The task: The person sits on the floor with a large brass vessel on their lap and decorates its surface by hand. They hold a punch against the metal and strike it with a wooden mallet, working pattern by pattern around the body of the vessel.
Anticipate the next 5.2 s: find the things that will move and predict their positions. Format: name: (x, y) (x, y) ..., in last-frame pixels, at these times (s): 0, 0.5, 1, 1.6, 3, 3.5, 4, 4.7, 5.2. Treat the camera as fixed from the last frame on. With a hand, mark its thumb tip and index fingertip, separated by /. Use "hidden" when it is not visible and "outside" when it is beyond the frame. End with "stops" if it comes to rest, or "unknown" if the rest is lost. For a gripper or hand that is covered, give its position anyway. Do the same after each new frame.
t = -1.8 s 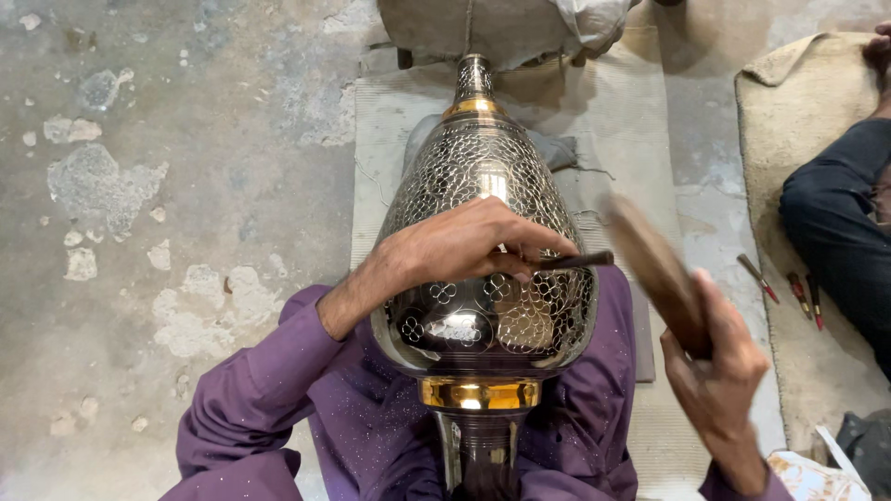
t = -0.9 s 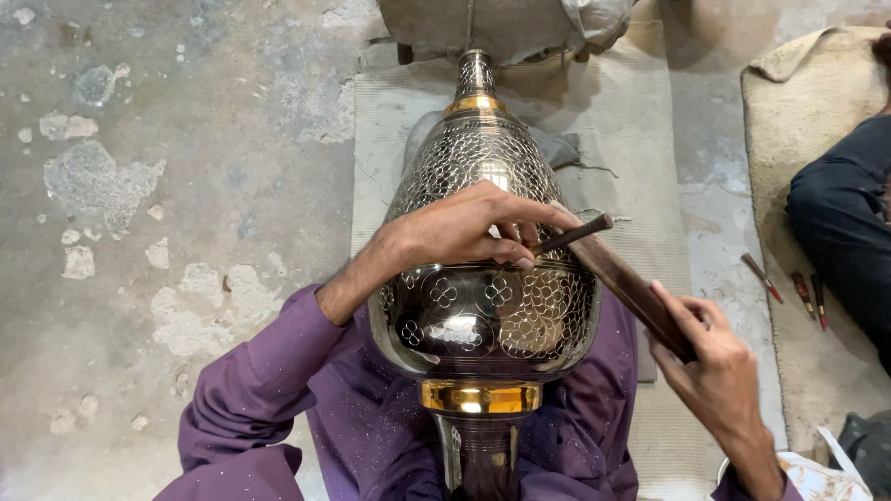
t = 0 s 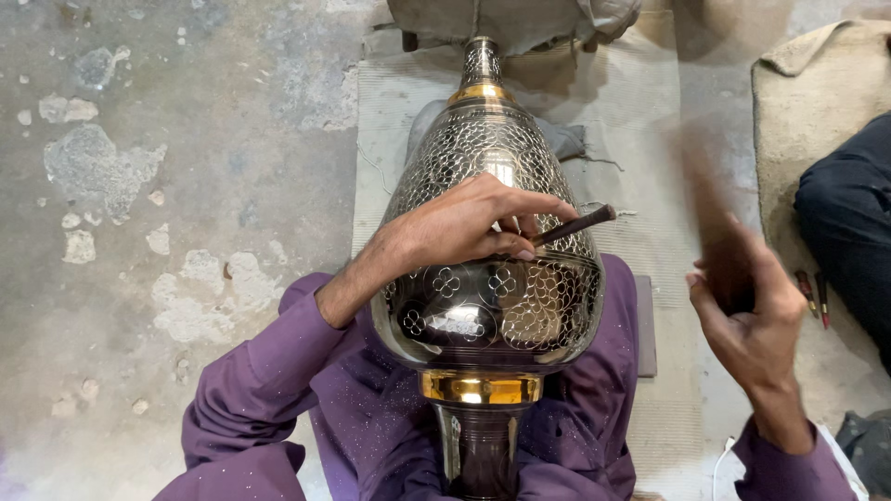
dark metal punch: (574, 227) (545, 194) (489, 196) (504, 201) (562, 265) (559, 204) (569, 222) (560, 215) (529, 197)
flat wooden mallet: (713, 223) (716, 131) (628, 68) (580, 115) (679, 309) (639, 271) (711, 257) (656, 209) (749, 100)
left hand: (535, 255)/(576, 213) (527, 236)/(547, 186) (506, 226)/(493, 181) (510, 234)/(504, 191) (522, 264)/(575, 254) (528, 242)/(564, 182) (532, 249)/(578, 199) (531, 251)/(567, 195) (519, 236)/(534, 184)
right hand: (697, 271)/(736, 216) (706, 226)/(736, 159) (683, 134)/(647, 58) (679, 170)/(618, 82) (671, 333)/(708, 306) (635, 345)/(663, 280) (708, 302)/(730, 249) (710, 278)/(703, 208) (717, 183)/(750, 120)

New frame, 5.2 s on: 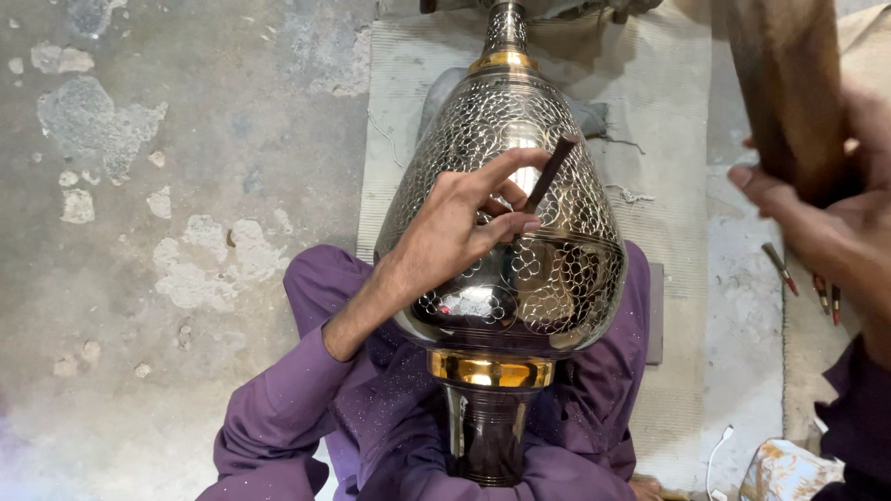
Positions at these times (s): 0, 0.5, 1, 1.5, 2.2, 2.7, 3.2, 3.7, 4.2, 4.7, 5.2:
dark metal punch: (547, 177) (537, 175) (502, 185) (501, 190) (512, 185) (565, 201) (597, 258) (571, 187) (583, 199) stops
flat wooden mallet: (791, 84) (646, 108) (601, 93) (564, 48) (593, 113) (676, 144) (805, 328) (698, 252) (667, 232) (779, 150) (767, 161)
left hand: (533, 217)/(554, 164) (533, 219)/(537, 164) (517, 215)/(501, 172) (526, 225)/(503, 177) (524, 228)/(508, 174) (537, 237)/(561, 188) (551, 270)/(605, 250) (547, 227)/(582, 175) (546, 238)/(592, 180) stops
right hand: (747, 171)/(789, 105) (737, 167)/(707, 109) (693, 136)/(649, 87) (677, 131)/(634, 8) (730, 146)/(655, 64) (748, 227)/(746, 137) (711, 321)/(746, 293) (687, 311)/(721, 274) (676, 311)/(707, 240) (729, 253)/(774, 187) (723, 251)/(759, 184)

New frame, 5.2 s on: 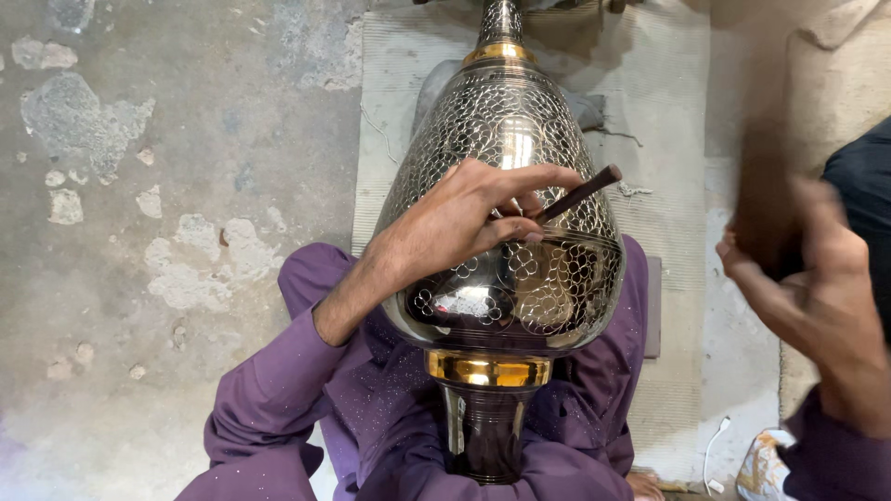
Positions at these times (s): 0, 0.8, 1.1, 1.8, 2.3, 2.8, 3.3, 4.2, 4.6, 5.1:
dark metal punch: (576, 196) (551, 180) (528, 178) (473, 194) (479, 193) (510, 189) (580, 220) (547, 189) stops
flat wooden mallet: (766, 153) (649, 133) (603, 119) (461, 52) (487, 49) (667, 76) (810, 153) (694, 242) (636, 221) (753, 118)
left hand: (542, 233)/(583, 174) (529, 219)/(547, 170) (523, 217)/(524, 168) (507, 224)/(479, 190) (513, 231)/(485, 192) (520, 233)/(512, 186) (541, 255)/(579, 208) (527, 232)/(557, 177) (530, 233)/(557, 172) (523, 234)/(547, 182)
right hand: (721, 245)/(758, 177) (742, 208)/(707, 114) (725, 160)/(677, 71) (641, 108)/(575, 7) (669, 127)/(588, 35) (701, 144)/(697, 44) (717, 260)/(764, 200) (694, 305)/(726, 271) (685, 291)/(688, 228) (739, 206)/(779, 106)

